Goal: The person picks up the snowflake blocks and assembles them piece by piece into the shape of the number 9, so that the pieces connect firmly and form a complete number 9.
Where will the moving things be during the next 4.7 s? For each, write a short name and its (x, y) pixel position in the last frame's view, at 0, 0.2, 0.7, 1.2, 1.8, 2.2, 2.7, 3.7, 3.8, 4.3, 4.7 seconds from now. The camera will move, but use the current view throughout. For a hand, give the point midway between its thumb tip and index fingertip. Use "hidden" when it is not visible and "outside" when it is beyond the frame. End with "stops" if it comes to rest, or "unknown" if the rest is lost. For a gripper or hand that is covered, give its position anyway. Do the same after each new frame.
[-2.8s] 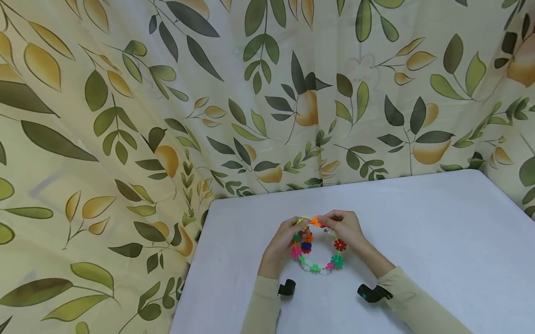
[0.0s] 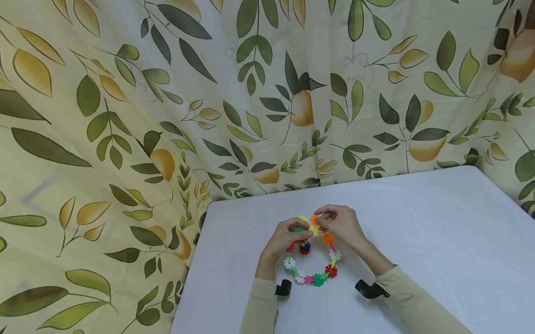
ring of multicolored snowflake blocks: (312, 256) (313, 256) (312, 256) (312, 258) (310, 259) (306, 260) (299, 260) stops
orange snowflake block: (315, 220) (316, 220) (316, 223) hidden hidden hidden hidden hidden hidden (303, 228) (303, 228)
left hand: (320, 230) (321, 231) (322, 231) (322, 234) (319, 232) (315, 236) (306, 232) (309, 226) stops
right hand: (324, 218) (324, 219) (321, 219) (320, 219) (319, 221) (320, 219) (317, 231) (317, 215) (315, 214) stops

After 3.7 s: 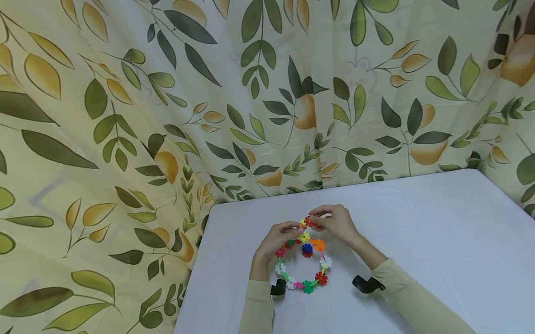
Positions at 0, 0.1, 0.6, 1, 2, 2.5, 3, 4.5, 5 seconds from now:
red snowflake block: (308, 222) (306, 220) (305, 219) (305, 220) (305, 223) (305, 225) (300, 224) stops
dark blue snowflake block: (308, 248) (308, 248) (308, 248) (308, 248) (308, 248) (308, 248) (308, 248) (308, 226) (309, 221)

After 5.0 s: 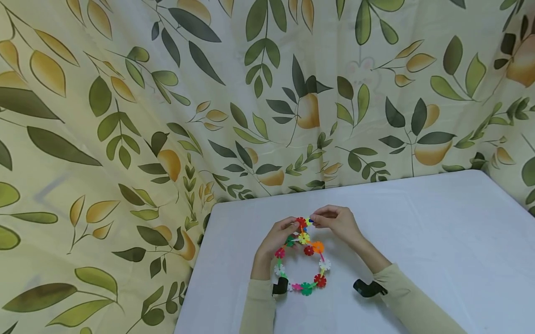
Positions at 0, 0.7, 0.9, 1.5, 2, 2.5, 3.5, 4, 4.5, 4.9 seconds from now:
dark blue snowflake block: (311, 221) (311, 219) hidden hidden hidden (307, 221) (295, 218) (299, 219) (304, 219) (307, 220)
red snowflake block: (308, 250) (308, 250) (308, 250) (308, 250) (308, 250) (308, 250) (311, 236) (312, 229) (313, 215) (313, 212)
right hand: (322, 215) (322, 213) (322, 214) (320, 212) (321, 214) (319, 214) (321, 247) (321, 227) (324, 212) (325, 210)

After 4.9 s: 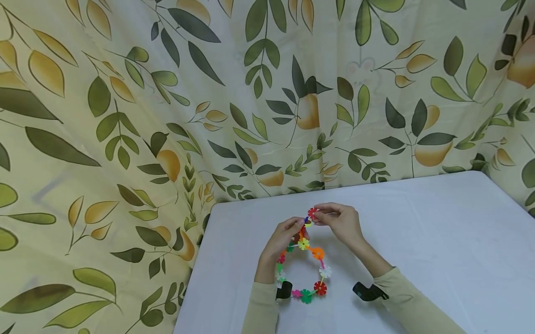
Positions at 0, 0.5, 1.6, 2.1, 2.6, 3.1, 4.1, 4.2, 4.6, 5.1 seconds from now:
orange snowflake block: (303, 237) (303, 238) (295, 237) (295, 237) (293, 237) (297, 239) (295, 241) (293, 241) (288, 241) (288, 241)
red snowflake block: (302, 230) (303, 231) (292, 230) (292, 231) (290, 231) (292, 231) (290, 234) (288, 234) (282, 234) (283, 234)
dark blue snowflake block: (307, 221) (308, 222) (295, 222) (294, 222) (292, 223) (295, 223) (292, 225) (291, 225) (285, 226) (285, 226)
red snowflake block: (313, 213) (311, 216) (296, 214) (296, 214) (295, 215) (298, 216) (295, 219) (293, 219) (287, 219) (287, 220)
neon yellow snowflake block: (306, 223) (306, 223) (306, 223) (309, 226) (307, 219) (307, 213) (302, 215) (300, 215) (293, 215) (293, 215)
left hand: (316, 222) (317, 224) (304, 216) (303, 214) (303, 216) (306, 216) (303, 218) (301, 218) (295, 218) (296, 216)
right hand: (325, 211) (323, 214) (316, 221) (319, 226) (318, 217) (321, 211) (316, 214) (315, 214) (310, 224) (312, 230)

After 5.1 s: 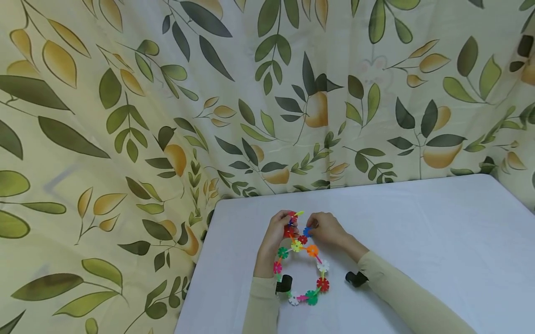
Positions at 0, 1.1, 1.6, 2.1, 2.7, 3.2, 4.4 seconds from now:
red snowflake block: (293, 218) (294, 216) (297, 217) (296, 217) (291, 218) (287, 218) (286, 227)
light blue snowflake block: (307, 232) (312, 213) (314, 215) (314, 214) (309, 215) (302, 213) (296, 215)
red snowflake block: (303, 238) (303, 238) (303, 238) (303, 238) (303, 238) (303, 238) (307, 226)
left hand: (302, 214) (311, 216) (315, 217) (315, 217) (312, 216) (307, 214) (302, 214)
right hand: (317, 229) (324, 210) (325, 210) (325, 211) (321, 209) (313, 233) (317, 226)

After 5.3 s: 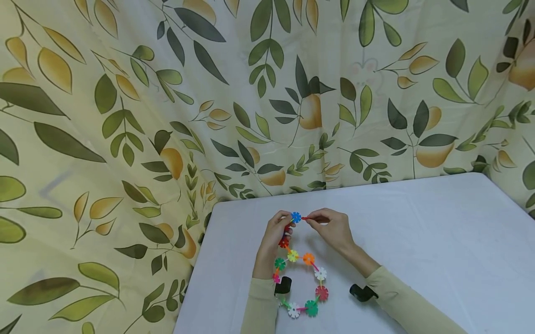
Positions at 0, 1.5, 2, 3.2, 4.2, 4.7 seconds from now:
ring of multicolored snowflake blocks: (299, 284) (305, 287) (304, 287) (308, 281) (290, 253) (296, 238)
orange snowflake block: (288, 250) (294, 251) (296, 251) (309, 247) (308, 231) (319, 223)
red snowflake block: (284, 243) (288, 244) (291, 244) (306, 238) (311, 223) (323, 217)
dark blue snowflake block: hidden (290, 238) (292, 236) (309, 232) (319, 222) (332, 218)
red snowflake block: (287, 230) (291, 231) (293, 228) (313, 224) (326, 221) (340, 219)
neon yellow snowflake block: hidden (296, 225) (299, 223) (320, 223) (333, 228) (345, 226)
light blue snowflake block: (296, 217) (301, 219) (305, 219) (328, 222) (339, 233) (347, 235)
red snowflake block: (306, 218) (310, 221) (314, 222) (335, 226) (341, 243) (348, 244)
left hand: (303, 216) (307, 218) (300, 217) (296, 275) (284, 232) (285, 228)
right hand: (316, 219) (317, 223) (323, 224) (343, 231) (348, 229) (357, 229)

